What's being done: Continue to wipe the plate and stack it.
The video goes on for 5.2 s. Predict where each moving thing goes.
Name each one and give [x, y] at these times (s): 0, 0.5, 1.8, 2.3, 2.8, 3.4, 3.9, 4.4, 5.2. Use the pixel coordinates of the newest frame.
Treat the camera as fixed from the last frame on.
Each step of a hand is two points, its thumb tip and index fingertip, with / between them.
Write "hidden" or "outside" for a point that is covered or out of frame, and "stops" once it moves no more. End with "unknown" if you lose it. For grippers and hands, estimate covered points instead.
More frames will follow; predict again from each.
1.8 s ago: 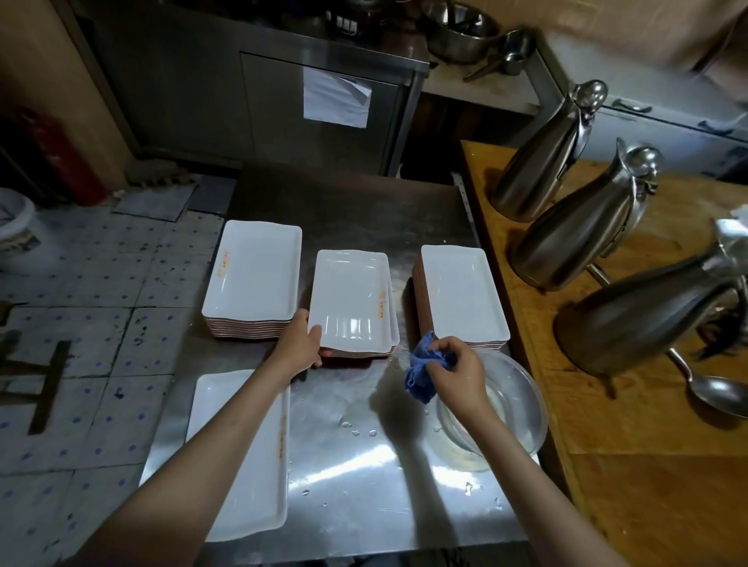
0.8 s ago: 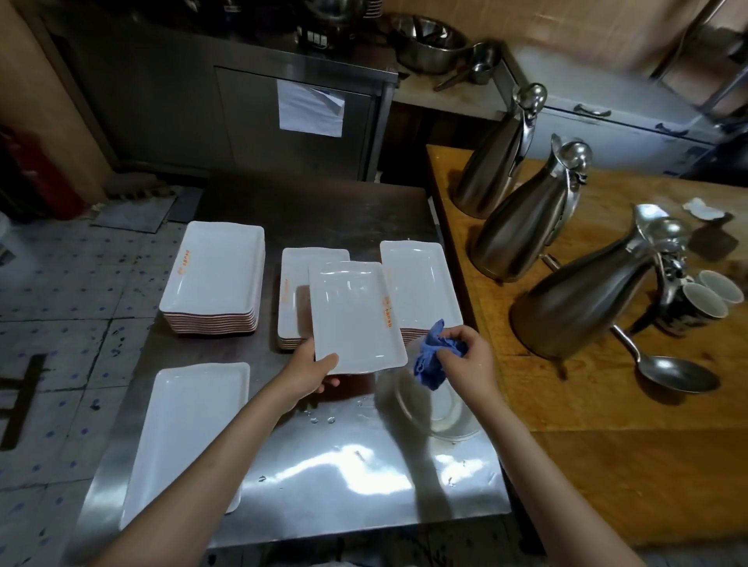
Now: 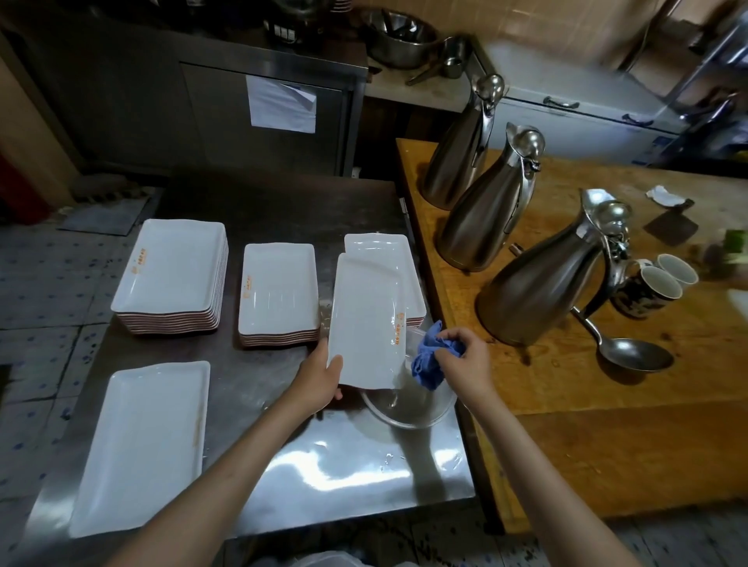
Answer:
blue cloth: [432, 355] [440, 365] [405, 348] [415, 313] [431, 286] [411, 289] [379, 346] [379, 372] [380, 372]
white rectangular plate: [369, 320] [387, 318] [388, 302] [398, 315] [410, 330] [414, 345] [400, 321] [392, 317] [381, 311]
left hand: [336, 353]/[339, 335] [345, 349]/[345, 335] [359, 341]/[369, 328] [368, 348]/[374, 336] [375, 359]/[383, 343] [384, 361]/[390, 345] [374, 343]/[381, 334] [362, 346]/[361, 348] [357, 363]/[349, 328]
right hand: [438, 349]/[436, 339] [442, 361]/[443, 346] [423, 371]/[415, 348] [429, 331]/[426, 315] [445, 293]/[440, 276] [424, 291]/[419, 269] [403, 348]/[393, 324] [403, 371]/[391, 356] [396, 377]/[378, 365]

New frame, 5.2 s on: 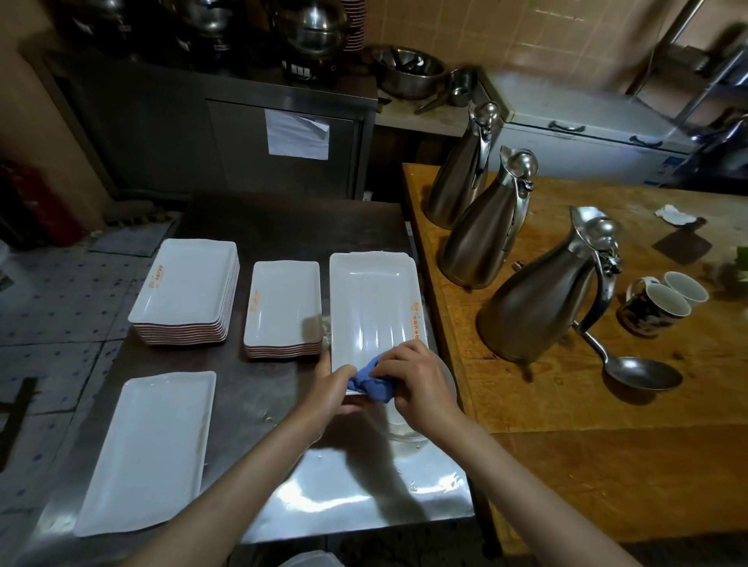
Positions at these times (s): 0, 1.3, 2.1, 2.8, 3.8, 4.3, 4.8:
blue cloth: [373, 381] [370, 348] [294, 348] [236, 381] [219, 391] [236, 378] [288, 344]
white rectangular plate: [376, 323] [344, 325] [266, 368] [181, 435] [150, 449] stops
left hand: [352, 373]/[346, 339] [331, 365]/[332, 354] [244, 403]/[241, 390] [160, 482]/[156, 475] [124, 498]/[92, 477] [139, 470]/[97, 445] [244, 366]/[228, 346]
right hand: [388, 386]/[371, 374] [373, 361]/[371, 341] [293, 348]/[305, 315] [236, 383]/[242, 346] [217, 393]/[226, 354] [235, 381]/[241, 345] [284, 348]/[296, 316]

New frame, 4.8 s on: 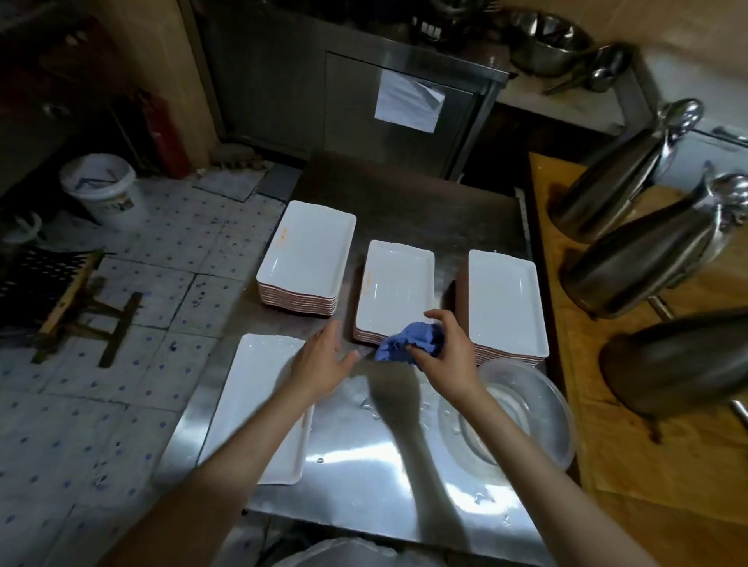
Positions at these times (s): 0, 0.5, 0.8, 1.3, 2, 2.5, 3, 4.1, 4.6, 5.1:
blue cloth: [410, 343] [435, 343] [443, 347] [442, 352] [481, 359] [534, 374] [563, 391] [574, 406] [576, 409] [557, 411]
white rectangular plate: [396, 289] [396, 289] [396, 289] [392, 293] [407, 302] [457, 333] [486, 352] [518, 352] [537, 358] [522, 359]
left hand: [357, 351]/[341, 325] [373, 310]/[345, 305] [368, 311]/[349, 306] [355, 312]/[355, 311] [373, 329]/[379, 328] [415, 352]/[422, 346] [441, 368]/[445, 349] [456, 379]/[459, 355] [472, 370]/[472, 356] [471, 372]/[476, 359]
right hand: [406, 345]/[423, 314] [431, 345]/[451, 317] [437, 350]/[458, 324] [438, 354]/[460, 328] [478, 356]/[504, 334] [533, 370]/[563, 350] [563, 384]/[595, 366] [562, 403]/[602, 378] [564, 409]/[600, 381] [543, 409]/[572, 392]

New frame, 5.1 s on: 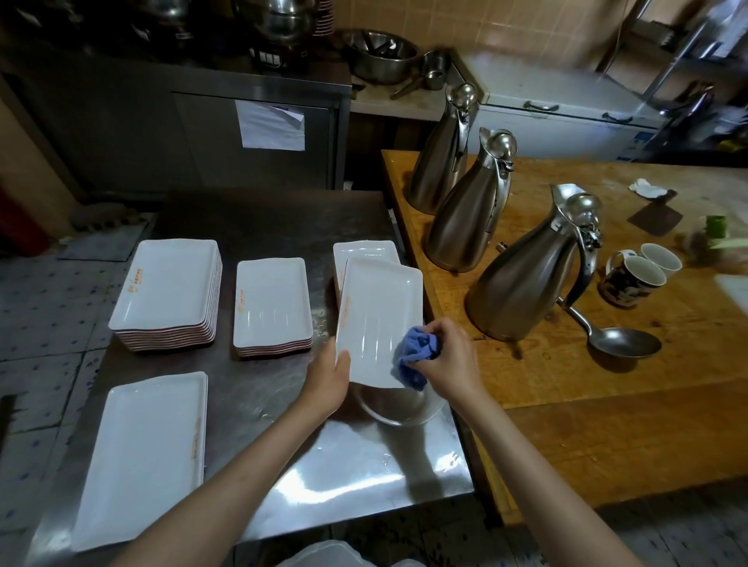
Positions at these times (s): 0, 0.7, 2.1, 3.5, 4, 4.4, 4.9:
blue cloth: [415, 355] [393, 356] [424, 277] [370, 362] [389, 361] [395, 355] [408, 315]
white rectangular plate: [380, 323] [374, 319] [396, 330] [382, 319] [372, 320] [373, 321] [378, 327]
left hand: [342, 349]/[348, 336] [341, 347]/[344, 336] [359, 354]/[362, 336] [342, 343]/[350, 335] [335, 350]/[339, 333] [341, 351]/[344, 333] [346, 354]/[349, 336]
right hand: [405, 358]/[421, 336] [401, 367]/[401, 342] [437, 282]/[443, 262] [383, 372]/[375, 347] [395, 370]/[384, 356] [396, 379]/[394, 350] [417, 321]/[420, 293]

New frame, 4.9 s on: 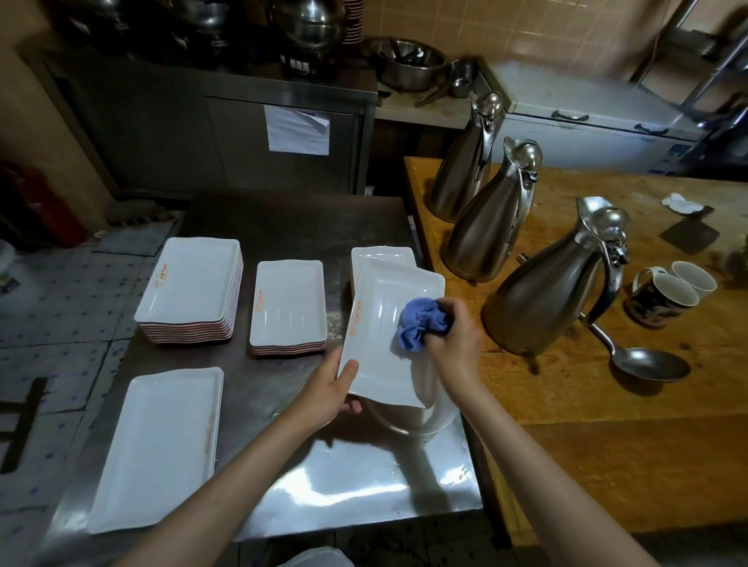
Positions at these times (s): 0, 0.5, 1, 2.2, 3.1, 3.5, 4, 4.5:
blue cloth: [422, 323] [386, 323] [364, 363] [277, 370] [237, 394] [236, 398] [242, 393] [271, 370]
white rectangular plate: [392, 333] [393, 329] [378, 318] [221, 377] [167, 444] [162, 444] stops
left hand: [358, 359]/[362, 340] [359, 352]/[367, 341] [348, 348]/[359, 346] [195, 423]/[195, 402] [120, 497]/[121, 474] [117, 488]/[105, 458] [115, 485]/[97, 460] [168, 432]/[146, 409]
right hand: [431, 329]/[435, 302] [398, 319]/[389, 308] [381, 365]/[363, 357] [291, 367]/[279, 361] [250, 392]/[242, 386] [246, 397]/[247, 390] [256, 392]/[246, 385] [283, 370]/[281, 366]

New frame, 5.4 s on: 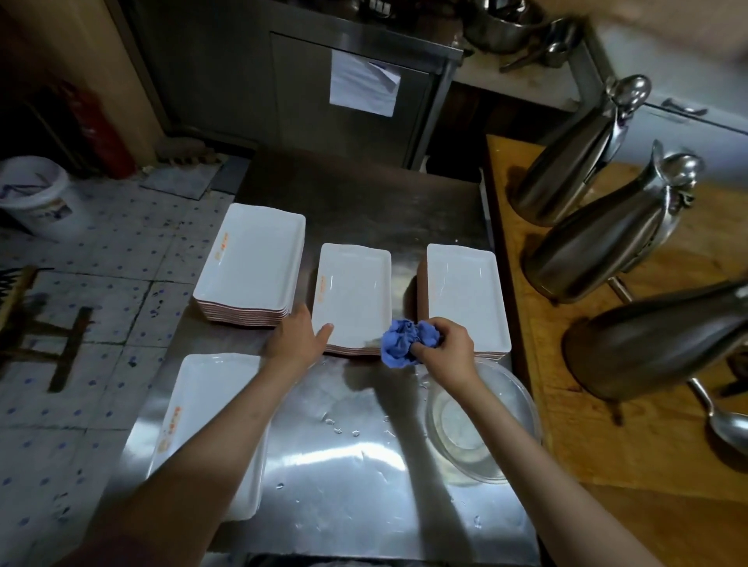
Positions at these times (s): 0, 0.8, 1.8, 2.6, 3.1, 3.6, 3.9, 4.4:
blue cloth: [407, 343] [409, 343] [489, 364] [524, 386] [528, 392] [534, 398] [536, 399] [507, 405]
white rectangular plate: [352, 296] [346, 298] [420, 332] [459, 342] [482, 333] [498, 350] [482, 350] [466, 349]
left hand: [329, 324]/[304, 322] [311, 319]/[309, 316] [384, 359]/[390, 344] [416, 368]/[415, 357] [420, 364]/[422, 343] [430, 372]/[436, 353] [431, 367]/[431, 358] [433, 381]/[426, 355]
right hand: [416, 347]/[417, 338] [416, 346]/[417, 338] [494, 372]/[498, 366] [526, 392]/[529, 382] [531, 398]/[538, 387] [534, 403]/[543, 393] [542, 406]/[544, 390] [525, 414]/[513, 393]

